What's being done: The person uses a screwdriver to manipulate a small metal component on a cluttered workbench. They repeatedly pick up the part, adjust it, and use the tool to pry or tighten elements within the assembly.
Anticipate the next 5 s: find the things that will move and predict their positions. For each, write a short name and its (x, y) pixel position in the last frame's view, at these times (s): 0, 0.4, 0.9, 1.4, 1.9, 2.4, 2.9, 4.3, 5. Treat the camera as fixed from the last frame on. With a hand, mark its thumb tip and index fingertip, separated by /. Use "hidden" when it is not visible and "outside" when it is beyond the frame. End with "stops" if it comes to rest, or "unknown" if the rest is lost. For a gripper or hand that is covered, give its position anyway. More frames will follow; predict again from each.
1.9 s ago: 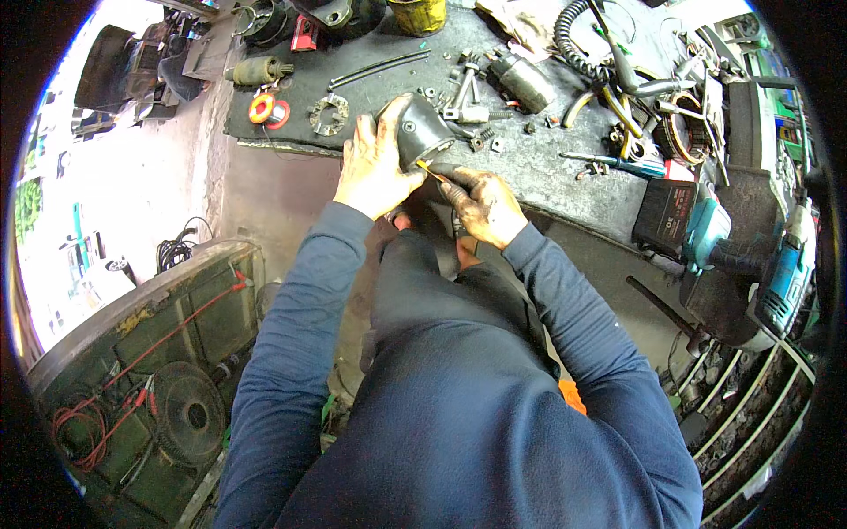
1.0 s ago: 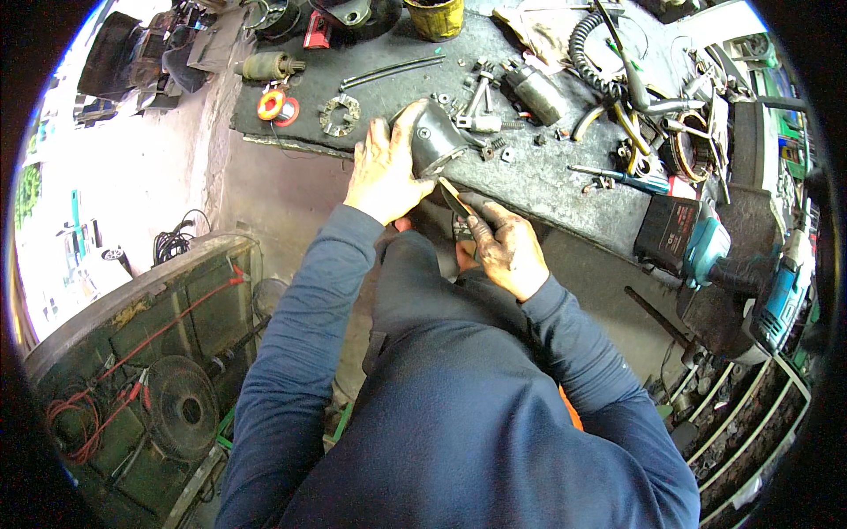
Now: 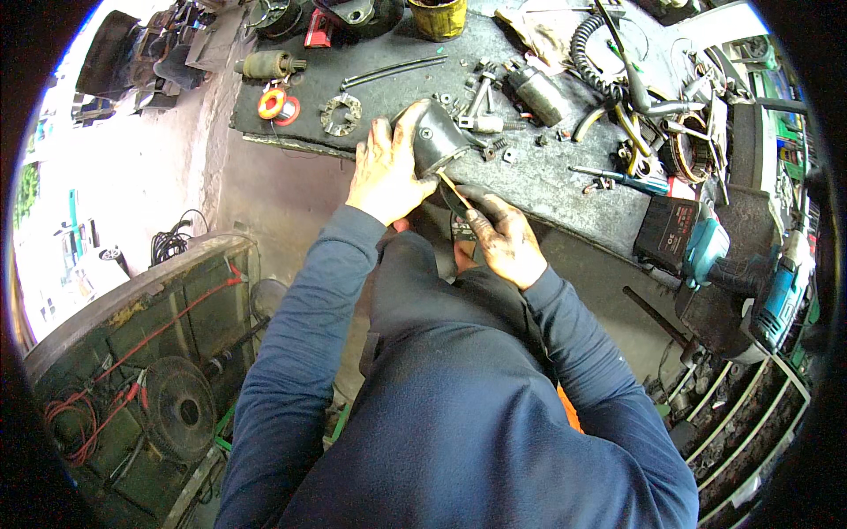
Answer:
long flat metal file: (457, 193) (446, 186) (444, 180) (453, 193) (535, 211) (569, 144) (574, 169) stops
length of solder wire: hidden hidden hidden hidden hidden hidden hidden (393, 224) (356, 187)
left hand: (425, 183)/(418, 103) (424, 183)/(415, 102) (428, 180)/(416, 101) (426, 181)/(412, 103) (429, 188)/(407, 108) (396, 135)/(366, 101) (341, 205)/(332, 198) (246, 141)/(254, 142) (343, 206)/(350, 191)
right hand: (470, 211)/(463, 188) (453, 203)/(450, 183) (454, 201)/(446, 182) (462, 207)/(451, 187) (540, 227)/(540, 211) (571, 154)/(572, 119) (514, 261)/(528, 237) (613, 336)/(619, 320) (432, 222)/(436, 198)

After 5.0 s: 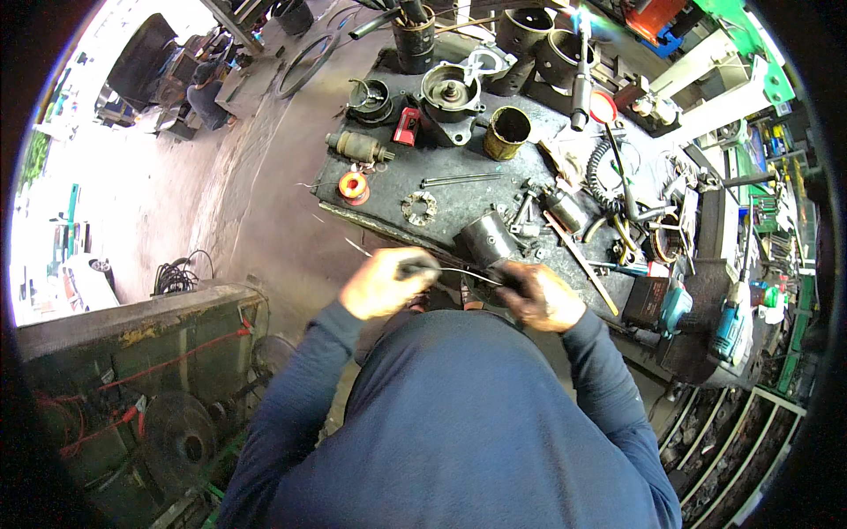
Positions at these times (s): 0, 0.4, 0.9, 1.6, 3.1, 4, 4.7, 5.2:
length of solder wire: (443, 268) (416, 286) (448, 242) (403, 254) (424, 252) (427, 251) (442, 239) (450, 241)
left hand: (433, 282)/(435, 270) (386, 287)/(381, 262) (427, 257)/(428, 257) (390, 279)/(389, 279) (406, 272)/(406, 273) (409, 276)/(410, 274) (426, 252)/(422, 257) (433, 256)/(428, 263)
right hand: (500, 298)/(500, 283) (512, 274)/(505, 264) (502, 231)/(497, 204) (494, 150)/(499, 128) (499, 146)/(503, 130) (512, 149)/(504, 141) (515, 304)/(512, 276) (494, 297)/(496, 275)

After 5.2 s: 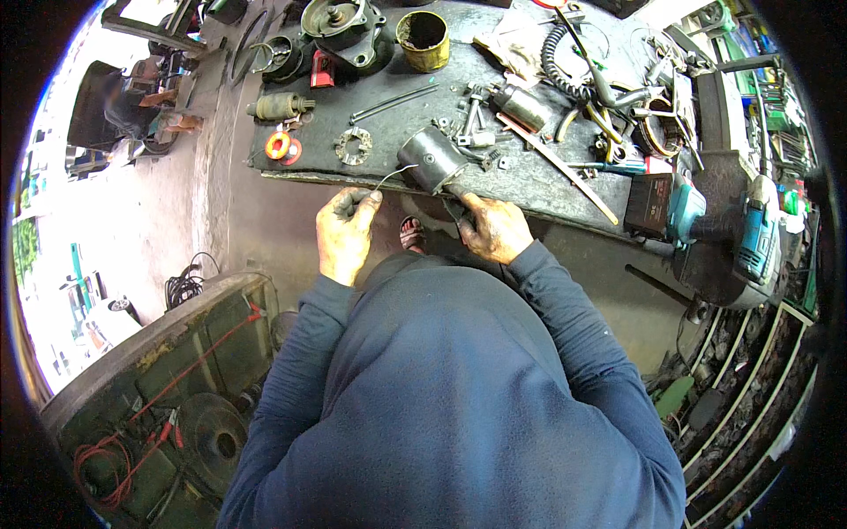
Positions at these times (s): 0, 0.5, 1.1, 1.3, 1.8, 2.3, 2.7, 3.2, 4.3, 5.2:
length of solder wire: (390, 175) (389, 177) (392, 175) (390, 175) (380, 179) (361, 191) (374, 184) (367, 183) (319, 174) (303, 213)
left hand: (374, 196)/(373, 204) (376, 198)/(374, 205) (379, 198)/(377, 205) (378, 196)/(376, 204) (369, 203)/(370, 210) (352, 215)/(354, 221) (365, 206)/(365, 213) (358, 205)/(360, 212) (322, 206)/(325, 200) (306, 242)/(301, 241)
right hand: (464, 225)/(462, 200) (469, 227)/(466, 198) (470, 226)/(463, 200) (479, 226)/(472, 203) (444, 106)/(448, 50) (453, 96)/(447, 48) (456, 97)/(446, 49) (464, 83)/(451, 42) outside outside

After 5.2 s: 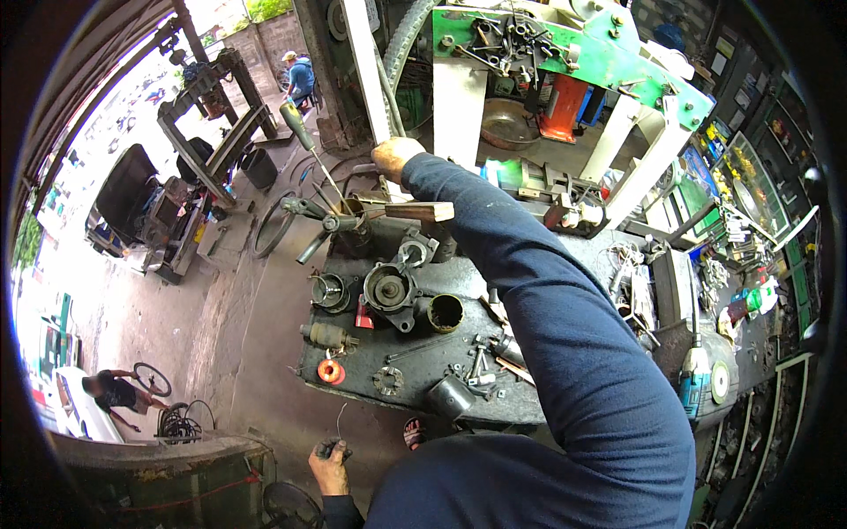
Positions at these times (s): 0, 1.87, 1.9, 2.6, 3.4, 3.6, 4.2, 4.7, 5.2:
length of solder wire: (339, 419) (412, 430) (416, 432) (454, 423) (448, 415) stops
soldering iron with dark handle: hidden (529, 320) (530, 325) (524, 427) (519, 428) stops
left hand: (341, 442)/(336, 440) (415, 453)/(415, 454) (420, 454)/(420, 456) (455, 437)/(449, 443) (448, 430)/(442, 435) stops
right hand: (383, 168)/(384, 165) (532, 370)/(536, 358) (534, 377)/(535, 363) (567, 429)/(570, 416) (553, 426)/(555, 412) (551, 425)/(553, 411) (549, 421)/(554, 410) (550, 419)/(554, 401) (544, 422)/(552, 411)

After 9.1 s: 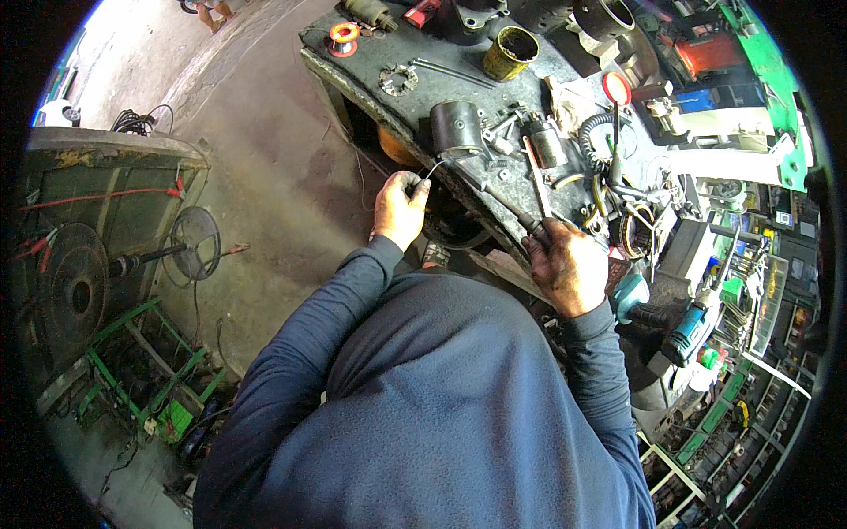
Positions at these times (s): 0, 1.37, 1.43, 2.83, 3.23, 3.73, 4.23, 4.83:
length of solder wire: (433, 169) (434, 172) (434, 172) (400, 194) (329, 172) (297, 178) (296, 158) (289, 146)
soldering iron with dark handle: (506, 205) (507, 214) (507, 214) (509, 220) (579, 184) (621, 61) (612, 38) (612, 35)
left hand: (425, 183)/(416, 185) (428, 186)/(418, 187) (428, 187)/(418, 189) (387, 207)/(378, 209) (326, 185)/(319, 193) (283, 195)/(285, 195) (282, 177)/(281, 176) (279, 161)/(278, 160)
right hand: (532, 245)/(546, 235) (531, 252)/(543, 236) (530, 253)/(543, 237) (534, 266)/(550, 261) (589, 258)/(595, 252) (619, 78)/(606, 77) (605, 44)/(593, 48) outside

